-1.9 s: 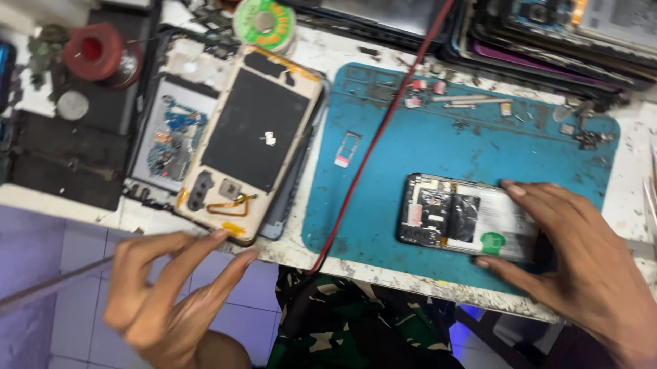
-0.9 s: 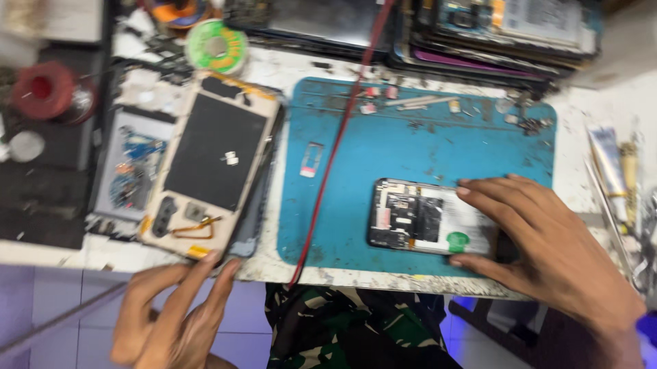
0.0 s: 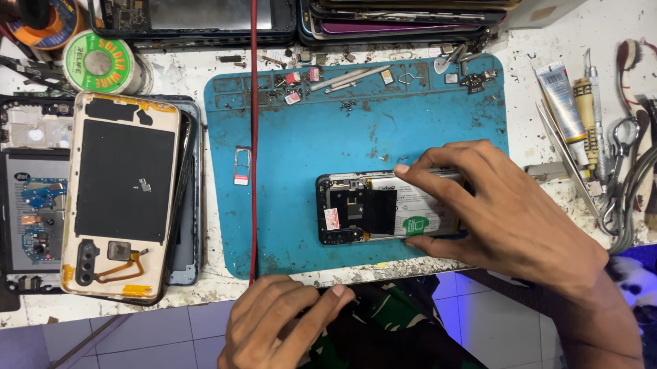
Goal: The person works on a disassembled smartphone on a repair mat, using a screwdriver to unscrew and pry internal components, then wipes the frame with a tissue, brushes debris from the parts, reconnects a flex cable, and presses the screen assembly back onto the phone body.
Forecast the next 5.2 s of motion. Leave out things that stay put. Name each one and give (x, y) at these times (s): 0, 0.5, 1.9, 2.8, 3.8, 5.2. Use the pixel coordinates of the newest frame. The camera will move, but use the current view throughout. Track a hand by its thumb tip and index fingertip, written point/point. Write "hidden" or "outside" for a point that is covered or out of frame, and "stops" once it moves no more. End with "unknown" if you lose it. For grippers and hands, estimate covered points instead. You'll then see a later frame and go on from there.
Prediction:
opened smartphone with exposed battery: (395, 207) (393, 211) (415, 161) (392, 155) stops
gold phone back cover: (121, 195) (121, 195) (121, 195) (121, 195) (136, 178) (375, 248)
small silver metal bracket: (144, 186) (144, 186) (144, 186) (144, 186) (166, 162) (389, 256)
left hand: (348, 302)/(340, 290) (369, 304)/(359, 290) (390, 207)/(383, 122) (186, 271)/(46, 268) (195, 246)/(44, 232) (336, 304)/(319, 240)
right hand: (419, 247)/(403, 169) (403, 205)/(377, 154) (507, 329)/(499, 297) (313, 149)/(309, 133) (171, 72)/(197, 73) (474, 244)/(484, 233)

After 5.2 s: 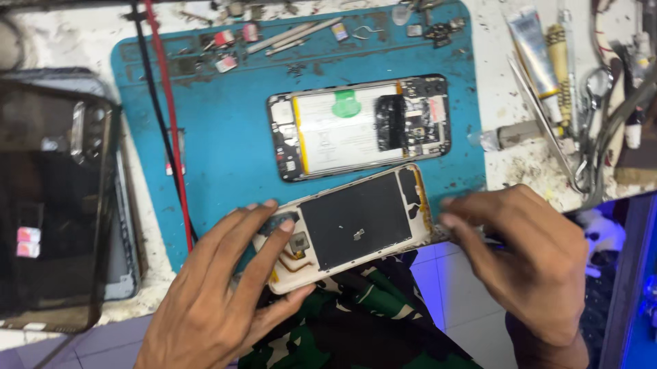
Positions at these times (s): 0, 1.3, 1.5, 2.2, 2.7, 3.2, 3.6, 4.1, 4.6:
gold phone back cover: (344, 228) (328, 225) (329, 227) (332, 227) (338, 228) (336, 223) (334, 232) (285, 215) (302, 227)
small silver metal bracket: (358, 235) (227, 158) stops
left hand: (307, 291)/(281, 225) (303, 277)/(276, 229) (307, 278)/(280, 228) (311, 280)/(279, 230) (308, 280)/(280, 228) (312, 283)/(283, 224) (308, 286)/(283, 226) (277, 267)/(258, 201) (295, 311)/(227, 227)
right hand: (448, 213)/(457, 202) (346, 219)/(342, 202) (384, 236)/(364, 216) (378, 224)/(362, 205) (310, 168)/(307, 146) (353, 131)/(344, 110) (494, 187)/(502, 175) outside (594, 134)/(623, 111)

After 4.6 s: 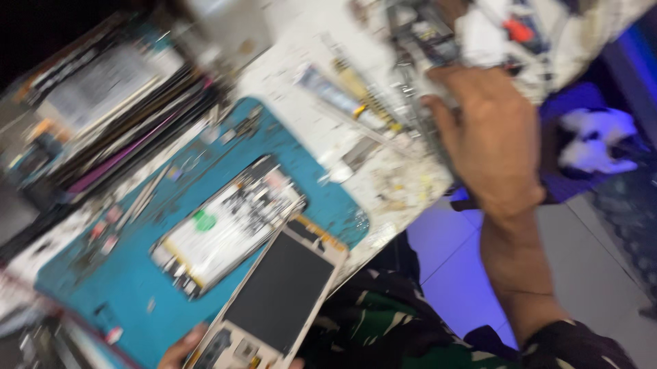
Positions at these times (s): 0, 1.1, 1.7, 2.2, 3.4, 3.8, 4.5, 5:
gold phone back cover: (269, 302) (251, 352) (152, 315) outside (179, 320) (197, 327) (219, 325) (272, 313)
toothbrush: hidden (410, 236) (401, 206) (378, 231) (350, 259) (345, 235) (327, 233) (327, 217)
left hand: outside/(195, 343) outside/(169, 259) outside/(174, 223) outside/(177, 235) outside/(176, 241) outside/(174, 236) outside/(212, 237) outside/(263, 226)
right hand: (435, 103)/(436, 77) (391, 297)/(387, 253) (411, 178)/(396, 194) (362, 204)/(352, 217) (364, 238)/(362, 248) (362, 226)/(353, 240) (346, 224)/(328, 238) (347, 210)/(329, 220)

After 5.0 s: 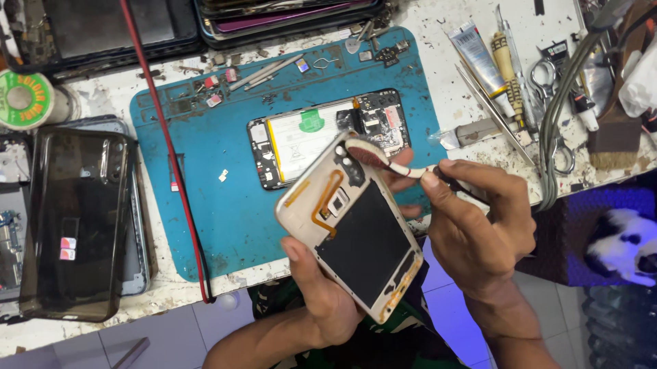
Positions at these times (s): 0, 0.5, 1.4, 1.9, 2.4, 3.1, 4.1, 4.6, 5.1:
gold phone back cover: (351, 228) (378, 277) (266, 218) (318, 237) (293, 230) (371, 260) (372, 261) (369, 262) (327, 255)
toothbrush: (419, 173) (445, 183) (400, 268) (351, 276) (407, 266) (335, 145) (346, 150) (360, 151) (451, 111)
left hand: (278, 243)/(362, 150) (319, 214)/(439, 220) (165, 290)/(261, 134) (234, 304)/(315, 159) (193, 285)/(292, 141) (287, 246)/(408, 229) (336, 241)/(405, 226) (282, 249)/(407, 215) (234, 242)/(360, 179)
right hand: (435, 178)/(427, 174) (478, 164)/(464, 169) (404, 275)/(402, 262) (378, 280)/(365, 267) (428, 273)/(421, 255) (323, 239)/(299, 129) (343, 224)/(326, 141) (373, 176)/(357, 119) (433, 166)/(409, 166)

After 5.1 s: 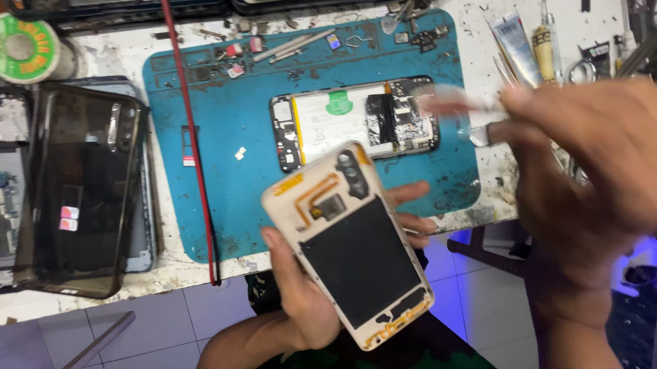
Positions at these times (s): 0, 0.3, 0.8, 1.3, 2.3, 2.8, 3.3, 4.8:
gold phone back cover: (347, 246) (282, 216) (308, 228) (262, 245) (366, 200) (371, 200) stops
toothbrush: (493, 105) (431, 253) (394, 264) (486, 239) (469, 132) (512, 108) stops
white tissue: hidden hidden hidden hidden outside outside outside (210, 244)
left hand: (253, 226)/(385, 169) (174, 246)/(295, 129) (209, 294)/(312, 146) (154, 292)/(240, 153) (266, 149)/(237, 110) unknown
right hand: (466, 162)/(444, 160) (426, 267)/(406, 251) (421, 290)/(385, 257) (419, 304)/(476, 199) (473, 164)/(482, 113) (643, 106)/outside outside (583, 172)/(599, 170)

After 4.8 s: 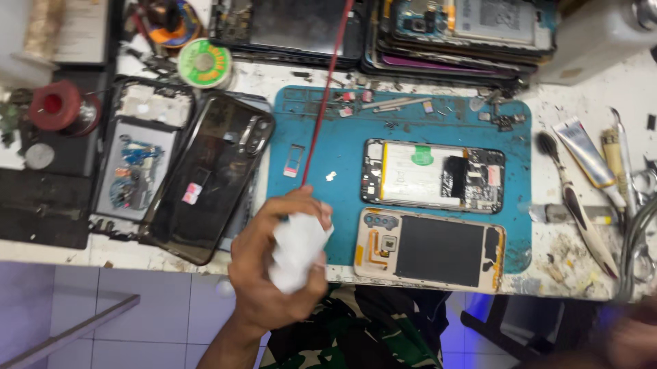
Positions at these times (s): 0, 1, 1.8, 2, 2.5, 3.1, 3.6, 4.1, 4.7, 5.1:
gold phone back cover: (429, 250) (425, 251) (428, 252) (431, 260) (433, 267) (434, 262) stops
white tissue: (298, 249) (362, 244) (364, 254) (366, 263) (367, 268) (375, 264) (375, 260) (384, 263) (391, 258) (392, 257)
metal tweezers: hidden (500, 269) (443, 266) (442, 261) (439, 252) (446, 259) (444, 254) (452, 259) (460, 259) (457, 259)
left hand: (324, 256)/(315, 222) (350, 263)/(358, 244) (349, 266)/(355, 253) (352, 277)/(367, 265) (353, 289)/(369, 275) (356, 280)/(374, 270) (357, 277)/(375, 265) (367, 280)/(383, 270) (370, 274)/(387, 265) (368, 268)/(387, 262)
right hand: (633, 278)/(648, 280) (452, 258)/(456, 250) (400, 260)/(401, 246) (395, 260)/(396, 246) (393, 249)/(395, 235) (402, 250)/(409, 243) (404, 250)/(411, 240) (411, 255)/(419, 243) (426, 252)/(432, 243) (418, 252)/(425, 245)

